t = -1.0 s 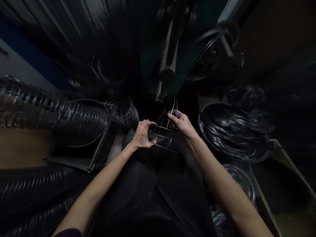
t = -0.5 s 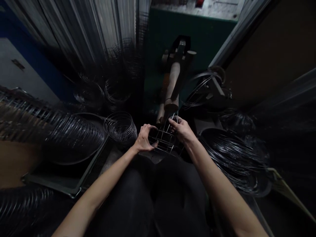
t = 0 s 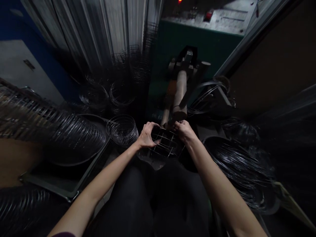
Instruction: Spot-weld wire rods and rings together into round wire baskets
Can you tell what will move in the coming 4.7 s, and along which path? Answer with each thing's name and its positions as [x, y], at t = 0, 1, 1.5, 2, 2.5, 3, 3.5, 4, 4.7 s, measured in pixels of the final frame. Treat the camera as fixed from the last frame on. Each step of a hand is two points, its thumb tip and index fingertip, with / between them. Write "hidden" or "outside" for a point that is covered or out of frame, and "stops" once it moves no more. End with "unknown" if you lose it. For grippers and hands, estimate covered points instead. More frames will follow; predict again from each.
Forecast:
round wire basket: [164, 142] [164, 143] [161, 142] [162, 142] [159, 148] [170, 168] [164, 223] outside [159, 207]
curved wire rod: [173, 135] [172, 131] [164, 133] [164, 134] [174, 134] [177, 141] [172, 141] [164, 152] [168, 131]
left hand: [159, 140]/[159, 128] [153, 140]/[154, 129] [151, 136]/[152, 126] [150, 137]/[152, 127] [146, 151]/[152, 133] [172, 147]/[172, 151] [165, 144]/[166, 141] [159, 153]/[158, 153] [162, 132]/[162, 130]
right hand: [169, 118]/[174, 121] [170, 119]/[174, 120] [168, 118]/[174, 119] [169, 116]/[175, 118] [181, 119]/[186, 123] [164, 167]/[161, 166] [184, 152]/[178, 139] [182, 162]/[171, 149] [180, 140]/[173, 131]

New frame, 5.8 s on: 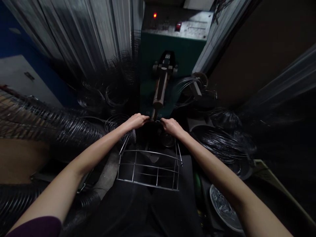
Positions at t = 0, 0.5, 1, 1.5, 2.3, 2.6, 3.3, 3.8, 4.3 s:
round wire basket: [149, 169] [148, 170] [150, 168] [154, 171] [153, 141] [150, 137] [144, 135] [141, 131] [139, 131]
curved wire rod: [155, 120] [155, 120] [160, 121] [162, 122] [168, 134] [166, 133] [161, 132] [157, 130] [153, 129]
short wire pin: hidden hidden hidden hidden hidden hidden [166, 135] [159, 126] [157, 125]
left hand: [148, 121]/[149, 121] [149, 120]/[147, 120] [149, 120]/[148, 121] [123, 149]/[127, 151] [138, 133]/[141, 137] [137, 130]/[143, 135] [131, 128]/[138, 134] [129, 126]/[134, 131] [127, 124]/[133, 131]
right hand: [162, 122]/[161, 122] [163, 123]/[162, 126] [169, 127]/[168, 135] [183, 139]/[180, 142] [220, 202]/[223, 201] [228, 210]/[224, 207] [166, 135]/[168, 137] [159, 127]/[162, 129] [156, 126]/[160, 127]

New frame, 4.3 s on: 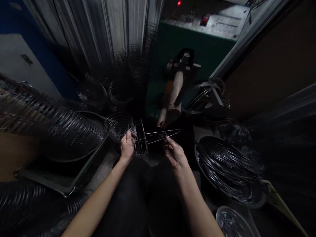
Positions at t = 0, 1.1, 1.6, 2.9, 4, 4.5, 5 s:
round wire basket: [142, 139] [142, 139] [140, 137] [153, 157] [144, 143] [141, 141] [139, 142]
curved wire rod: [160, 139] [159, 133] [154, 132] [172, 152] [164, 140] [160, 139] [157, 139]
short wire pin: [165, 135] [163, 128] [162, 127] hidden hidden hidden hidden
short wire pin: hidden hidden hidden hidden [173, 142] [168, 136] [163, 135]
left hand: [129, 130]/[135, 137] [129, 127]/[134, 133] [127, 124]/[133, 132] [138, 148]/[137, 155] [129, 137]/[129, 145] [126, 136]/[128, 143] [128, 133]/[129, 141]
right hand: [165, 136]/[168, 137] [169, 136]/[171, 138] [167, 148]/[167, 150] [221, 227]/[222, 228] [174, 142]/[174, 144] [167, 136]/[169, 138] [162, 135]/[165, 137]

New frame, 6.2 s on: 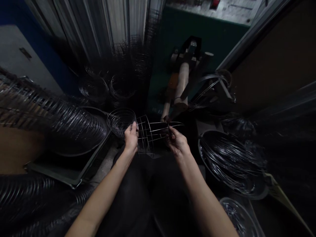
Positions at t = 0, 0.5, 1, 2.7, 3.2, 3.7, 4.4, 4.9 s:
round wire basket: [146, 134] [147, 134] [147, 133] outside hidden hidden hidden hidden
round wire basket: hidden hidden hidden hidden hidden [159, 175] [169, 183] [166, 184]
left hand: [135, 121]/[136, 130] [137, 121]/[138, 128] [136, 119]/[138, 127] outside unknown
right hand: [168, 126]/[170, 127] [177, 135]/[179, 136] [183, 143]/[183, 142] [180, 194]/[180, 180] [241, 203]/[235, 194] [234, 183]/[234, 180] [243, 193]/[239, 191] [239, 189]/[240, 186]

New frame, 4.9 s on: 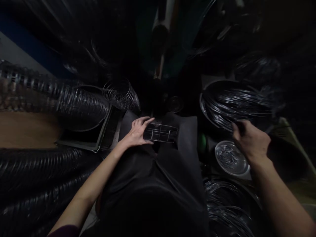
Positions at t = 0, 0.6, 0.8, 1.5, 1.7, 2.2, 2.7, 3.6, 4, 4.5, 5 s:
round wire basket: [161, 133] [164, 131] [164, 131] [158, 112] [157, 100] [158, 86] [157, 85] [155, 87] [155, 91] stops
curved wire rod: hidden [172, 85] [169, 103] [167, 92] [167, 84] [166, 80] [169, 85] [159, 87] stops
left hand: [155, 142]/[155, 118] [177, 86]/[182, 92] [171, 81]/[177, 82] [154, 117]/[148, 98] [153, 107]/[146, 87] [153, 95]/[144, 73] [152, 90]/[142, 66] unknown
right hand: [234, 126]/[236, 123] [180, 108]/[173, 109] [165, 118]/[165, 120] [158, 92]/[161, 92] [157, 79]/[161, 79] [156, 67]/[161, 69] [154, 62]/[159, 63] [179, 60]/[178, 61] [230, 123]/[231, 120] [227, 123]/[228, 125] [231, 124]/[229, 125]

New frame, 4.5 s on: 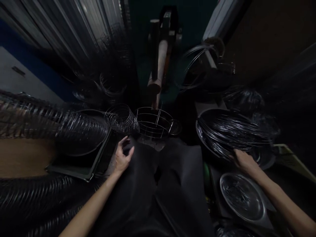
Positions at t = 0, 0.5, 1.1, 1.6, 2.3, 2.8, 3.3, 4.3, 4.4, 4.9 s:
round wire basket: [155, 123] [155, 123] [155, 123] [155, 123] [156, 124] [152, 122] [151, 121] [151, 121] [152, 122] [154, 156]
curved wire rod: [159, 115] [159, 115] [159, 115] [159, 115] [159, 117] [158, 117] [158, 118] [154, 117] [154, 117] [152, 127]
curved wire rod: hidden hidden [228, 173] [181, 146] [183, 120] [159, 108] [157, 110] [156, 115] [158, 113] [171, 118]
left hand: [134, 148]/[128, 137] [154, 157]/[153, 148] [227, 191]/[226, 178] [183, 127]/[190, 128] [144, 121]/[146, 109] [142, 123]/[143, 111] [142, 122]/[142, 110] [141, 121]/[142, 109] [141, 123]/[143, 110] [145, 173]/[155, 160]
right hand: [227, 153]/[229, 155] [232, 156]/[229, 156] [238, 138]/[234, 144] [177, 175]/[172, 172] [178, 115]/[180, 118] [155, 99]/[158, 100] [153, 98]/[157, 98] [153, 97]/[157, 97] [156, 91]/[160, 94] [170, 130]/[173, 129]

